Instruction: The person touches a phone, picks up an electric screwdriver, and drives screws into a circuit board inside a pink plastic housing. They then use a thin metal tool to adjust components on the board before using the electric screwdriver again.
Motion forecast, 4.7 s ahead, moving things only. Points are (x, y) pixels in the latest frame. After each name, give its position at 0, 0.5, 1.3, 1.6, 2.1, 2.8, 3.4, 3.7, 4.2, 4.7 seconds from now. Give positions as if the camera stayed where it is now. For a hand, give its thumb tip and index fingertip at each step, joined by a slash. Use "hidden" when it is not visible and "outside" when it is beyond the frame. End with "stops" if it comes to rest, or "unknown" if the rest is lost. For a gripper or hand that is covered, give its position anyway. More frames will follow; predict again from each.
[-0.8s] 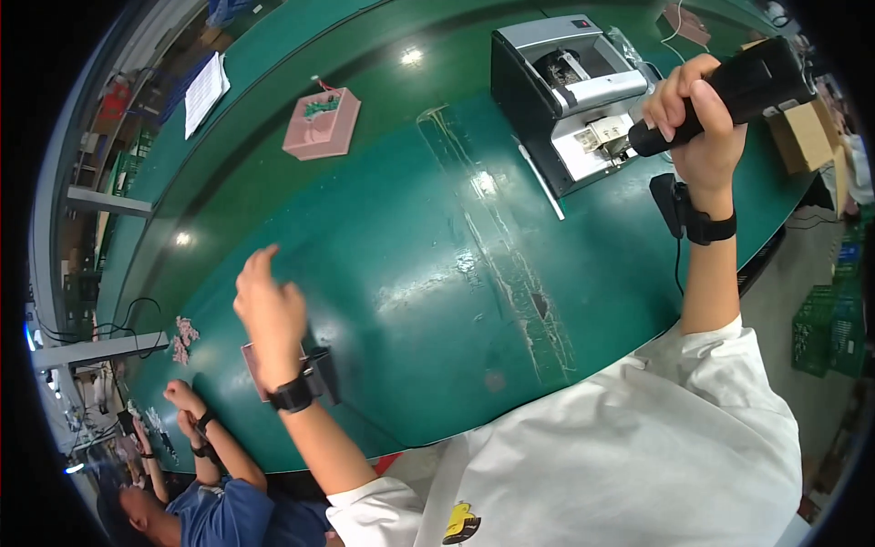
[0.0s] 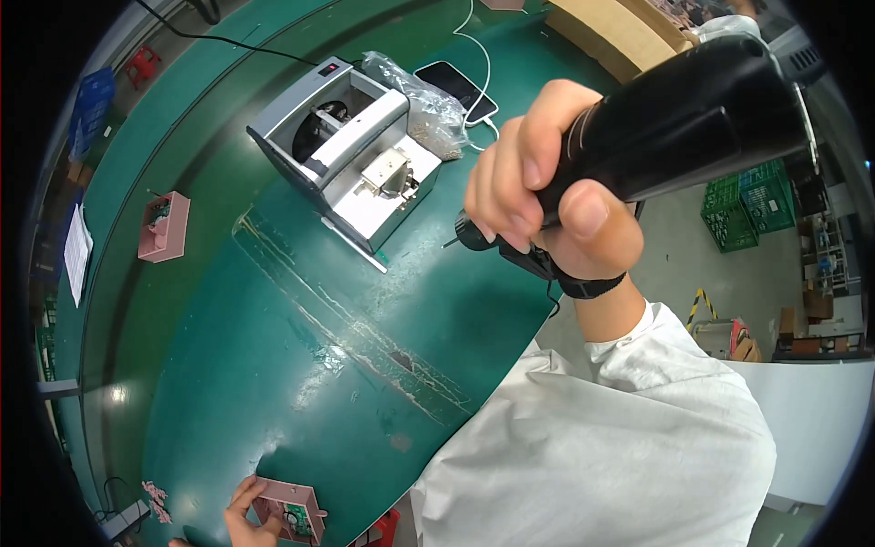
black electric screwdriver: (643, 139) (544, 250) (493, 346) (400, 336) (402, 331) (392, 357) (532, 103) (444, 66) (428, 314) (416, 308)
pink housing with circuit board: (287, 513) (325, 461) (366, 399) (367, 405) (369, 408) (365, 424) (378, 367) (398, 331) (375, 348) (378, 354)
left hand: (279, 512)/(255, 484) (284, 429)/(273, 438) (347, 399)/(325, 387) (344, 370)/(331, 355) (357, 369)/(352, 363) (356, 371)/(350, 364) (402, 405)/(325, 345) (415, 371)/(349, 302) (417, 362)/(363, 302) (419, 363)/(367, 300)
right hand: (570, 196)/(535, 163) (498, 368)/(452, 270) (382, 453)/(364, 393) (343, 429)/(330, 389) (342, 412)/(333, 377) (339, 421)/(323, 396) (337, 243)/(365, 192) (360, 113)/(391, 105) (348, 401)/(358, 348) (345, 398)/(352, 359)

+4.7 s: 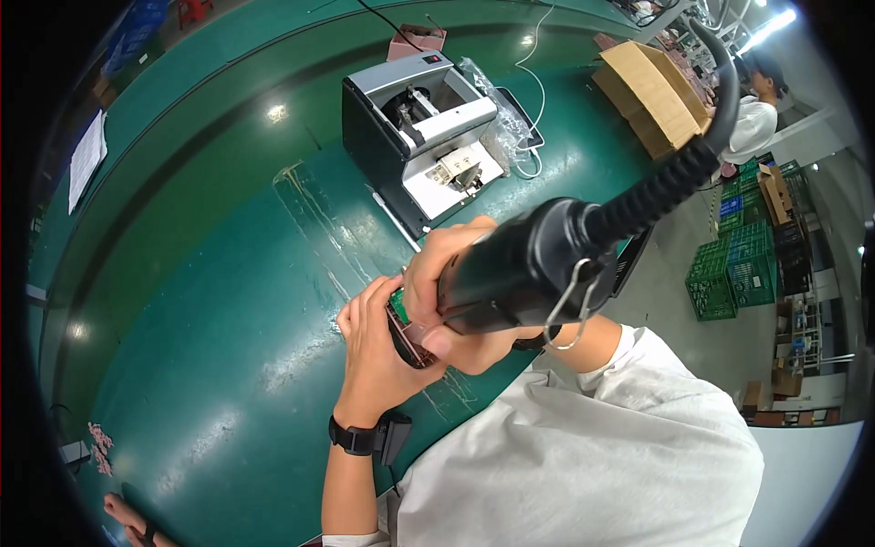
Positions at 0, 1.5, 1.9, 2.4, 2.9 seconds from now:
black electric screwdriver: (506, 273) (589, 200) (485, 248) (547, 198) (518, 224)
pink housing with circuit board: (410, 332) (435, 315) (412, 342) (427, 324) (423, 315)
right hand: (408, 354)/(427, 313) (496, 262)/(499, 232) (382, 322)/(392, 288) (427, 281)/(441, 255) (502, 219)/(505, 227)

